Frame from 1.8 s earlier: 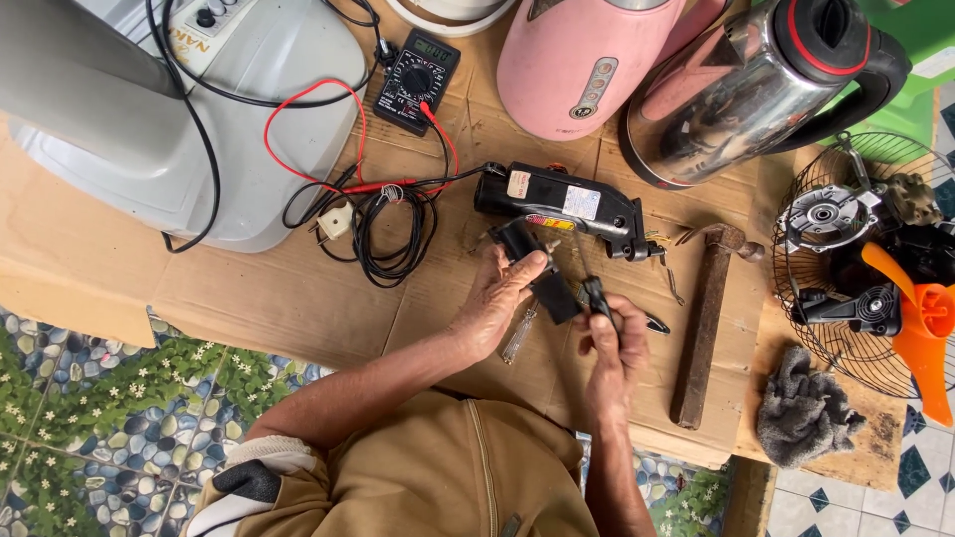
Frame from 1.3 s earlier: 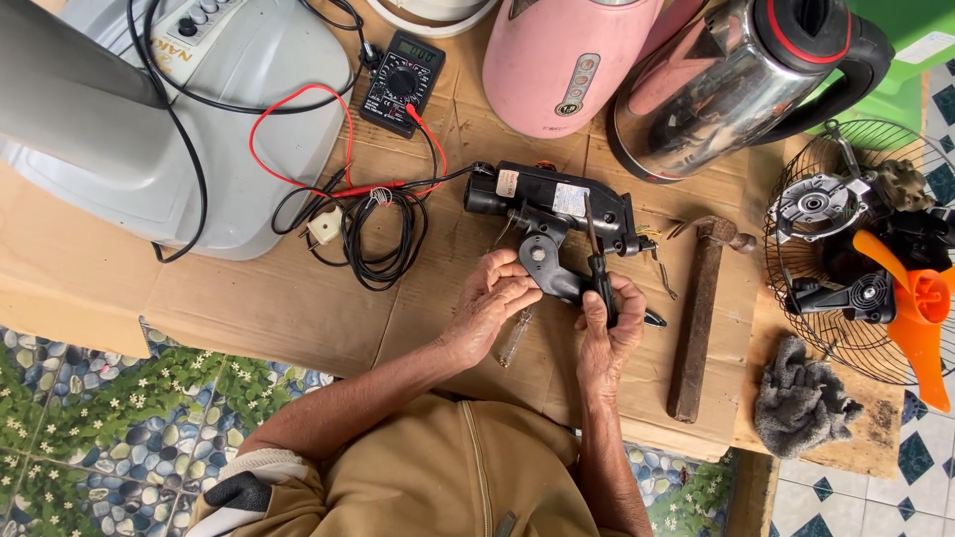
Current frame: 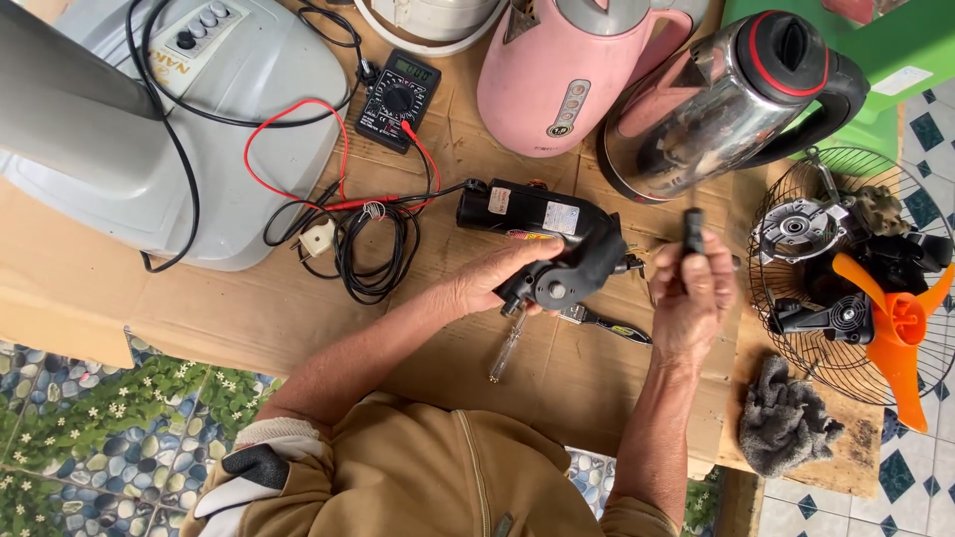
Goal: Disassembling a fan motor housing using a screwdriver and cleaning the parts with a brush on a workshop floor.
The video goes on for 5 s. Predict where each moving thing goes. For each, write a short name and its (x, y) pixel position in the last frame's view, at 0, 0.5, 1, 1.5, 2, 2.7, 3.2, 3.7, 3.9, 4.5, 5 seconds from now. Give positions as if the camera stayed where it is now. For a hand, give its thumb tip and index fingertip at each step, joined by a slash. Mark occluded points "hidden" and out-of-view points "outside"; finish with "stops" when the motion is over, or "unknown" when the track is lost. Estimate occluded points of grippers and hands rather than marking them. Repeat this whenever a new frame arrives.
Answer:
black plastic fan neck joint: (564, 277) (558, 223) (567, 222) (564, 205) (570, 212) (566, 213) (559, 204) (555, 204) (559, 211) (544, 197) (552, 204)
black-handled screwdriver: (692, 227) (628, 326) (593, 324) (588, 313) (586, 324) (587, 331) (591, 318) (584, 318) (589, 307) stops
left hand: (560, 243)/(573, 268) (538, 193)/(559, 194) (540, 203)/(572, 189) (542, 210)/(557, 178) (561, 253)/(547, 174) (561, 241)/(533, 160) (538, 223)/(527, 157) (533, 223)/(528, 157) (531, 210)/(533, 166) (528, 202)/(530, 156) (518, 202)/(540, 168)
right hand: (694, 258)/(697, 237) (641, 352)/(645, 325) (601, 350)/(614, 326) (613, 341)/(601, 326) (611, 330)/(588, 320) (593, 352)/(599, 333) (611, 332)/(605, 325) (590, 338)/(593, 326) (612, 333)/(602, 319) (612, 322)/(610, 298) (625, 308)/(616, 301)

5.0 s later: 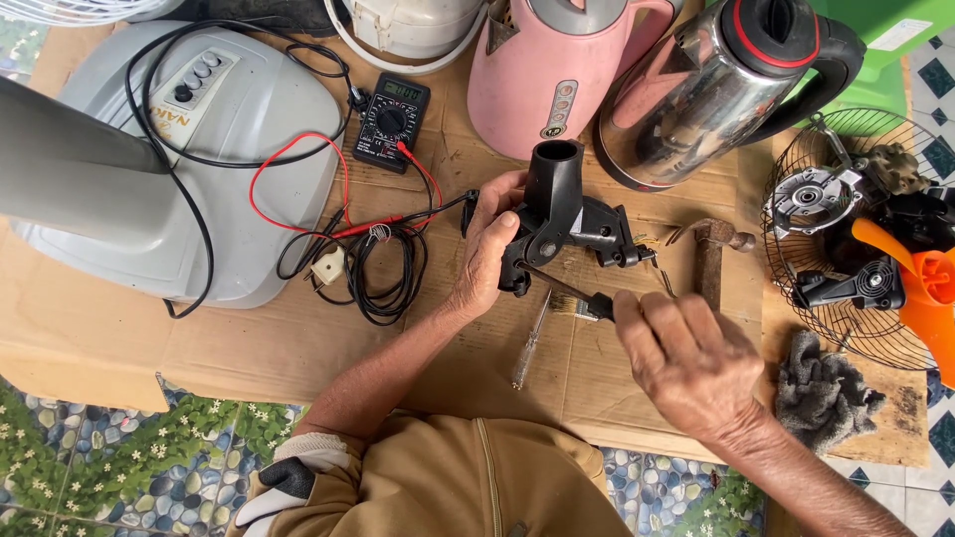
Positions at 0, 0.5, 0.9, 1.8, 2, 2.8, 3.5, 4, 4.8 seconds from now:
black plastic fan neck joint: (545, 212) (545, 210) (537, 204) (539, 210) (533, 204) (613, 127) (608, 124) (614, 126) (601, 164)
black-handled screwdriver: (598, 304) (598, 307) (595, 303) (596, 303) (594, 283) (658, 227) (660, 218) (656, 235) (645, 252)
left hand: (510, 214)/(529, 177) (512, 222)/(528, 178) (508, 218)/(521, 175) (506, 214)/(520, 173) (504, 208)/(514, 165) (588, 124)/(593, 86) (579, 116)/(603, 83) (596, 127)/(614, 95) (589, 159)/(588, 125)
right hand: (630, 307)/(620, 301) (604, 325)/(633, 316) (605, 324)/(622, 309) (600, 317)/(624, 303) (600, 288)/(614, 279) (664, 244)/(682, 222) (667, 229)/(668, 220) (661, 249)/(670, 225) (653, 257)/(669, 240)

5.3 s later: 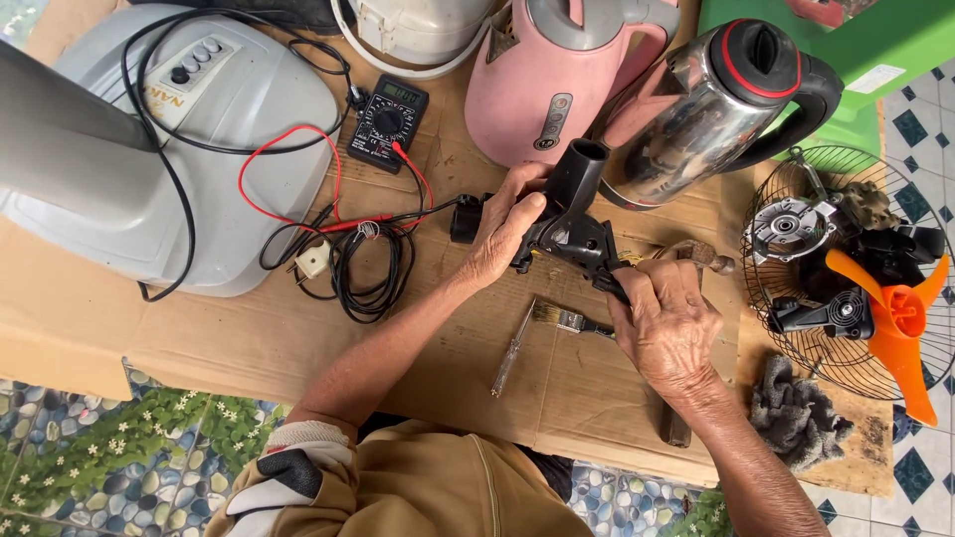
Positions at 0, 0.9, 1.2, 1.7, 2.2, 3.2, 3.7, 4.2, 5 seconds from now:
black plastic fan neck joint: (564, 206) (537, 206) (540, 205) (542, 203) (532, 198) (554, 228) (571, 261) (582, 256) (576, 249)
black-handled screwdriver: (604, 279) (608, 297) (586, 304) (588, 297) (630, 316) stops
small black-handled paintbrush: (576, 321) (576, 321) (576, 321) (576, 321) (576, 321) (669, 307) (622, 274) (665, 280) (705, 275)
left hand: (540, 194)/(551, 165) (506, 194)/(531, 169) (512, 199)/(527, 165) (528, 214)/(533, 168) (506, 195)/(520, 168) (525, 209)/(548, 203) (551, 232)/(570, 231) (586, 291)/(557, 223) (580, 306)/(562, 204)
right hand: (606, 291)/(620, 273) (608, 305)/(614, 294) (582, 312)/(593, 294) (597, 309)/(605, 296) (623, 323)/(631, 307) (657, 345)/(663, 343) (642, 304)/(646, 301) (674, 324)/(678, 312) (692, 314)/(696, 302)

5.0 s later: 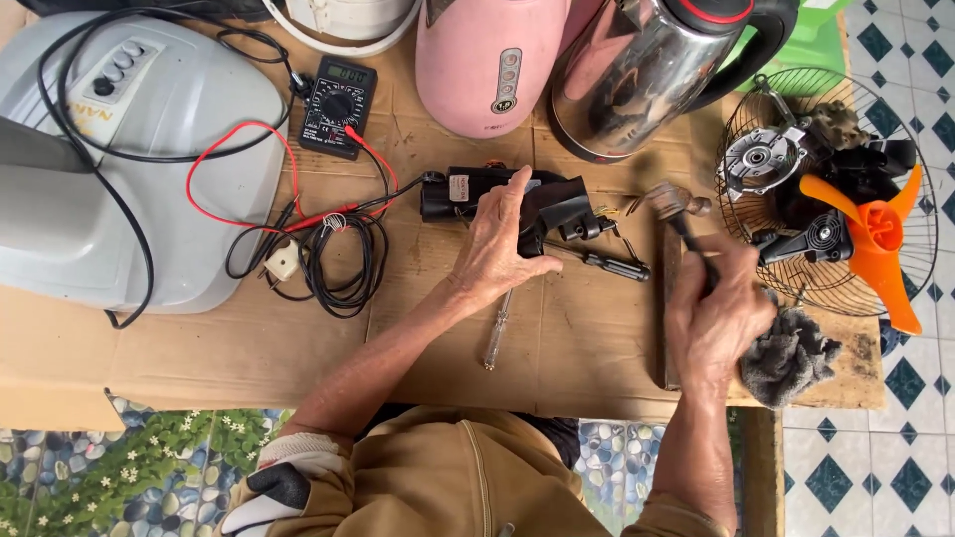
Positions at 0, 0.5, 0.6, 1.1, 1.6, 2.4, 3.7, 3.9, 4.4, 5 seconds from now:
black plastic fan neck joint: (549, 210) (554, 211) (552, 207) (556, 210) (558, 211) (548, 212) (550, 223) (563, 239) stops
small black-handled paintbrush: (676, 218) (600, 260) (621, 242) (620, 248) (618, 245) (675, 231) (593, 247) (628, 195) (662, 208) (608, 241)
left hand: (561, 268)/(528, 166) (563, 278)/(538, 169) (562, 277)/(537, 168) (559, 287)/(550, 173) (556, 289)/(556, 180) (545, 261)/(544, 184) (541, 277)/(578, 197) (540, 279)/(579, 202) (533, 266)/(581, 212) (535, 274)/(584, 236)
right hand: (672, 259)/(675, 247) (643, 285)/(640, 271) (650, 277)/(647, 264) (658, 277)/(653, 267) (653, 270)/(648, 260) (713, 257)/(711, 254) (649, 243)/(642, 237) (668, 219)/(663, 213) (695, 229)/(696, 230) (646, 262)/(646, 251)

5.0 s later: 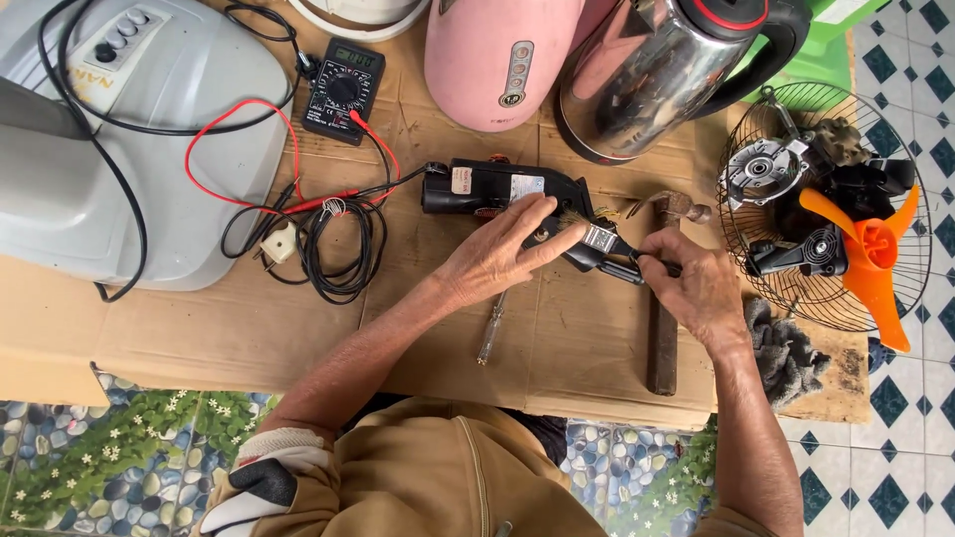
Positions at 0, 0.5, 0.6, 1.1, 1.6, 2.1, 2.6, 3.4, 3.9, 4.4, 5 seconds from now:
black plastic fan neck joint: (561, 243) (535, 249) (526, 247) (530, 258) (527, 254) (524, 252) (531, 256) (535, 247) (539, 252) (525, 255) (530, 272)
small black-handled paintbrush: (607, 242) (596, 251) (576, 263) (545, 248) (562, 216) (571, 270) (580, 246) (618, 263) (548, 247) (614, 251) (572, 256)
left hand: (533, 273)/(583, 235) (472, 268)/(460, 226) (479, 260)/(468, 208) (489, 231)/(497, 219) (474, 226)/(484, 220) (472, 227)/(480, 219) (495, 249)/(485, 226) (480, 224)/(490, 210) (475, 221)/(489, 208) (482, 230)/(479, 211) (503, 250)/(495, 223)
right hand: (643, 266)/(644, 255) (639, 277)/(637, 271) (625, 293)/(617, 284) (589, 276)/(586, 276) (581, 235)/(583, 238) (594, 281)/(598, 275) (629, 261)/(629, 258) (664, 277)/(657, 272) (594, 266)/(582, 258) (651, 278)/(648, 270) (609, 276)/(599, 268)

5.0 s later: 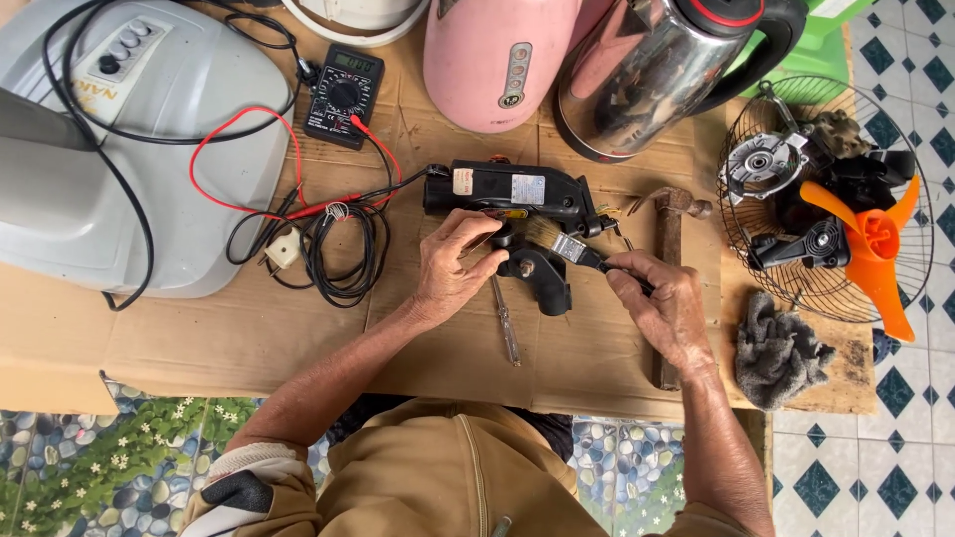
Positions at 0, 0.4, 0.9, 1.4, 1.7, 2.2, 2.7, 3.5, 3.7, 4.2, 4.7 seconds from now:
black plastic fan neck joint: (534, 268) (539, 273) (536, 266) (536, 265) (534, 260) (532, 257) (532, 261) (539, 267) (540, 269) (538, 268) (513, 275)
small black-handled paintbrush: (576, 252) (578, 250) (590, 249) (611, 262) (627, 293) (606, 294) (621, 286) (584, 265) (612, 266) (594, 263) (589, 266)
left hand: (507, 248)/(498, 221) (510, 249)/(505, 226) (507, 247)/(502, 225) (504, 243)/(497, 221) (503, 243)/(494, 221) (501, 240)/(491, 218) (500, 241)/(491, 220) (519, 240)/(508, 204) (523, 236)/(515, 207) (531, 236)/(523, 199) (522, 228)/(524, 210)
right hand: (614, 271)/(603, 264) (635, 258)/(622, 256) (646, 251)/(640, 252) (654, 270)/(650, 262) (668, 306)/(662, 298) (652, 318)/(643, 308) (661, 311)/(651, 303) (620, 293)/(608, 292) (652, 302)/(639, 300) (638, 289)/(623, 288) (630, 291)/(617, 279)

